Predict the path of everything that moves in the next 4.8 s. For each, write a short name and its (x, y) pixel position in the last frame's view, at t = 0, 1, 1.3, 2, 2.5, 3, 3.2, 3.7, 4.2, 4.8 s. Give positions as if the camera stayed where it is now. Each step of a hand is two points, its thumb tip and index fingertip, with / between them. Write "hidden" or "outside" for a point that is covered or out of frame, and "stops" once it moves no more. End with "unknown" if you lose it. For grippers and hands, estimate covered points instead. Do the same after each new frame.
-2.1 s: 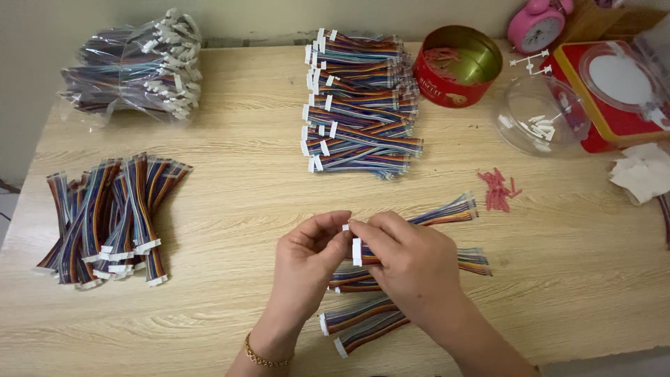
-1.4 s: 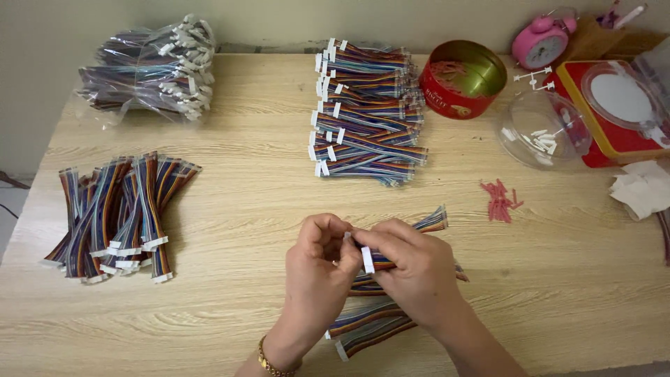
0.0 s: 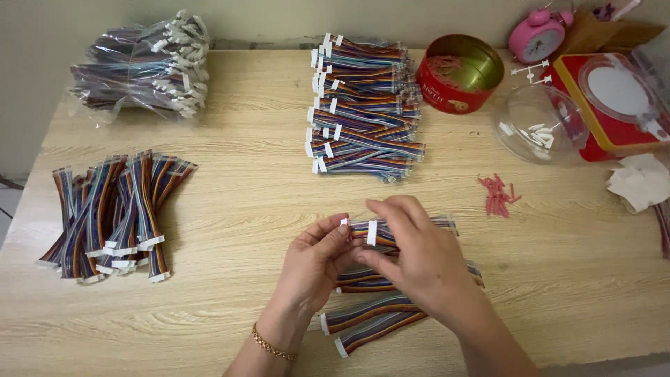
rainbow ribbon cable with white connector: (427, 254) (430, 244) (429, 243) (425, 248) (433, 238) (457, 239) (445, 241) (493, 218) (509, 204) (522, 192)
rainbow ribbon cable with white connector: (400, 229) (401, 222) (393, 224) (379, 226) (395, 229) (363, 263) stops
rainbow ribbon cable with white connector: (381, 142) (381, 142) (381, 142) (381, 142) (381, 142) (381, 142) (381, 142) (365, 139) (376, 147) (386, 133)
small pink plastic clip: (350, 231) (352, 236) (356, 238) (359, 248) hidden hidden hidden hidden hidden hidden
left hand: (340, 226)/(346, 219) (343, 233)/(348, 225) (349, 243)/(356, 233) (354, 253)/(359, 246) (341, 224)/(350, 216) (304, 225)/(295, 211) (321, 151)/(317, 143) (330, 147)/(330, 134) (333, 142)/(336, 132) (336, 143)/(338, 135)
right hand: (359, 257)/(369, 203) (365, 240)/(384, 242) (363, 246)/(379, 247) (370, 257)/(381, 255) (377, 232)/(387, 233) (417, 230)/(412, 236) (401, 229)/(401, 225) (464, 204)/(471, 188) (469, 181)/(477, 184) (497, 174)/(491, 180)

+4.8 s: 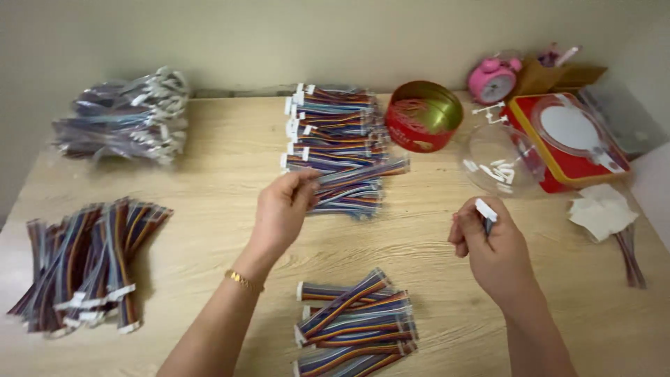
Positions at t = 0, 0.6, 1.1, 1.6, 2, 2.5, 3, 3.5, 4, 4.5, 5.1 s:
rainbow ribbon cable with white connector: (489, 228) (375, 280) (365, 300) (373, 294) (380, 296) (389, 290) (394, 291) (402, 289) (400, 299) (393, 299) (394, 294)
rainbow ribbon cable with white connector: (358, 175) (353, 245) (361, 258) (360, 273) (361, 277) (373, 274) (377, 273) (390, 267) (388, 274) (378, 274) (379, 273)
small pink plastic clip: (455, 222) (343, 270) (326, 282) (326, 282) (326, 283) (326, 284) (329, 285) hidden hidden hidden hidden
left hand: (313, 184)/(316, 176) (305, 264)/(314, 251) (306, 268)/(305, 248) (319, 279)/(311, 252) (316, 279)/(311, 253) (319, 280)/(314, 255) (319, 279)/(321, 261) (334, 280)/(337, 262) (333, 289)/(328, 258) (331, 288)/(325, 261) (330, 283)/(327, 258)
right hand: (465, 211)/(460, 217) (348, 277)/(345, 265) (326, 299)/(324, 270) (325, 296)/(320, 266) (323, 302)/(322, 269) (329, 301)/(327, 271) (334, 300)/(328, 274) (352, 297)/(337, 271) (356, 302)/(337, 276) (351, 301)/(330, 280) (346, 300)/(333, 273)

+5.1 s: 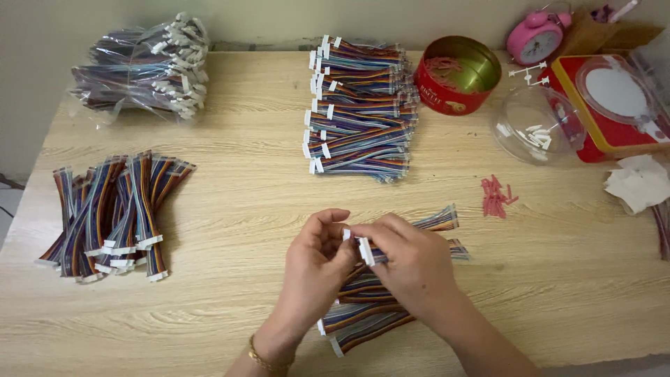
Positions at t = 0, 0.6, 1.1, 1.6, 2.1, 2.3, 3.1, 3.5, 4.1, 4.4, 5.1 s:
rainbow ribbon cable with white connector: (417, 250) (419, 249) (421, 243) (423, 250) (421, 249) (418, 248) (415, 252) (434, 234) (548, 231) (531, 219) (529, 226)
rainbow ribbon cable with white connector: (404, 228) (400, 230) (398, 223) (393, 218) (380, 224) (381, 223) (381, 225) (379, 254) (370, 254) stops
rainbow ribbon cable with white connector: hidden hidden hidden hidden (370, 144) (370, 144) (370, 144) (370, 144) (367, 143) (376, 145) (380, 184)
small pink plastic clip: hidden (357, 243) (349, 231) (344, 227) (351, 240) (351, 237) hidden hidden hidden hidden hidden
left hand: (350, 240)/(347, 216) (348, 233)/(357, 240) (336, 225)/(348, 230) (333, 222)/(343, 227) (343, 238)/(353, 236) (345, 236)/(354, 236) (343, 232)/(352, 235) (324, 247)/(327, 247) (316, 158)/(324, 152) (322, 161)/(327, 154) (307, 200)/(318, 194)
right hand: (368, 256)/(355, 228) (358, 256)/(360, 227) (354, 258)/(369, 202) (368, 240)/(375, 240) (363, 243)/(376, 245) (363, 240)/(376, 241) (362, 240)/(375, 242) (395, 225)/(396, 225) (525, 216)/(533, 220) (505, 210)/(512, 207) (491, 216)/(486, 202)

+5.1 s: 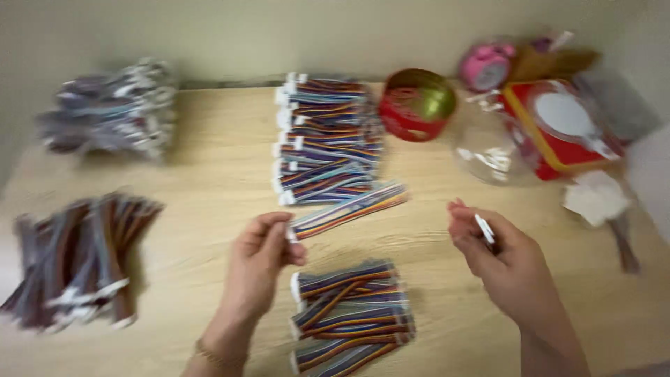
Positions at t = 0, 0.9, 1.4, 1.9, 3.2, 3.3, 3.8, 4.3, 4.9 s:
rainbow ribbon cable with white connector: (494, 246) (429, 253) (445, 261) (479, 266) (379, 283) (372, 284) (369, 281) (374, 285) (378, 284)
rainbow ribbon cable with white connector: (348, 210) (326, 236) (346, 247) (348, 232) (358, 250) (363, 252) (359, 256) stops
small pink plastic clip: (453, 213) (394, 226) (418, 231) (446, 237) (341, 260) (334, 263) hidden hidden (317, 274)
left hand: (280, 226)/(291, 219) (280, 263)/(286, 248) (288, 254)/(292, 246) (297, 251)/(303, 245) (307, 259)/(312, 250) (308, 260)/(312, 249) (314, 266)/(315, 256) (315, 268)/(311, 249) (308, 266)/(311, 250)
right hand: (458, 237)/(454, 223) (406, 218)/(401, 213) (403, 238)/(400, 237) (457, 228)/(458, 226) (344, 278)/(343, 248) (335, 285)/(335, 251) (320, 289)/(319, 259) (326, 294)/(315, 262) (321, 292)/(319, 261)

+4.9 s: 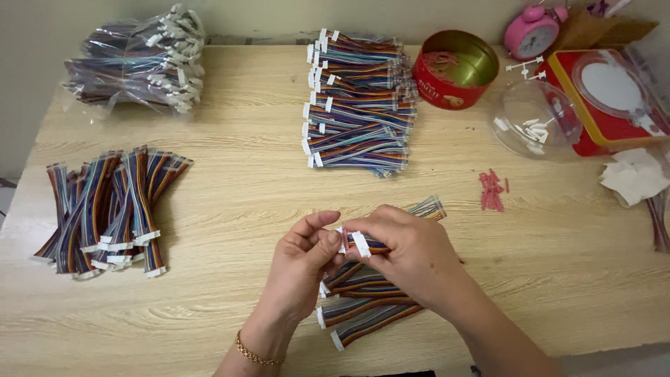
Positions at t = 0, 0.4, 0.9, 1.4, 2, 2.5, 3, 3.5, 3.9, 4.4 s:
rainbow ribbon cable with white connector: (408, 251) (412, 250) (415, 249) (416, 252) (416, 255) (421, 250) (421, 252) (425, 251) (417, 252) (419, 246)
rainbow ribbon cable with white connector: (394, 223) (392, 222) (400, 220) (398, 219) (400, 221) (401, 225) (379, 240) (383, 254) (384, 255) (380, 235)
small pink plastic clip: (345, 240) (350, 238) (351, 235) (351, 237) (346, 233) (341, 229) (348, 234) (354, 239) (347, 233) (337, 227)
left hand: (335, 233)/(337, 218) (338, 232)/(337, 216) (337, 228)/(345, 219) (338, 231)/(344, 243) (348, 237)/(355, 236) (340, 229)/(349, 237) (343, 231)/(350, 232) (347, 246)/(360, 241) (348, 247)/(361, 243) (326, 223)/(344, 221)
right hand: (349, 257)/(347, 227) (359, 253)/(346, 222) (364, 254)/(351, 216) (364, 253)/(351, 223) (362, 253)/(355, 224) (368, 250)/(376, 233) (359, 240)/(375, 243) (361, 246)/(367, 242) (359, 247)/(370, 248) (358, 241)/(372, 243)

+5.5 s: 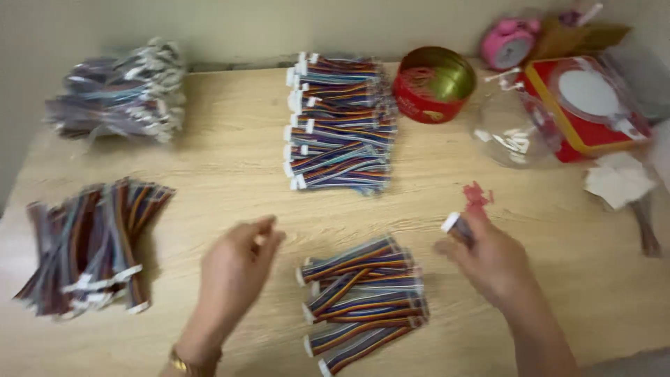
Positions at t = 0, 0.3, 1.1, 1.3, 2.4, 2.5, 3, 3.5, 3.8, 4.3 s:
rainbow ribbon cable with white connector: (471, 241) (516, 229) (501, 206) (488, 236) (371, 270) (372, 268) (369, 266) (365, 269) (416, 243) (441, 299)
rainbow ribbon cable with white connector: hidden hidden (319, 181) (336, 208) (347, 230) (349, 232) (355, 238) (361, 250) (346, 237) (360, 262)
small pink plastic clip: hidden hidden hidden (454, 202) (326, 256) (324, 254) (328, 256) hidden hidden hidden
left hand: (278, 235)/(272, 222) (271, 184)/(282, 164) (273, 215)/(276, 206) (285, 230)/(298, 226) (300, 252)/(308, 240) (299, 251)/(308, 240) (303, 251)/(310, 236) (316, 261)/(308, 234) (293, 250)/(287, 229) (302, 233)/(302, 221)
right hand: (436, 244)/(445, 231) (493, 217)/(503, 219) (483, 196)/(491, 200) (461, 207)/(462, 207) (331, 270)/(325, 247) (332, 269)/(323, 237) (334, 273)/(319, 243) (332, 280)/(315, 245) (379, 238)/(396, 195) (413, 288)/(419, 283)

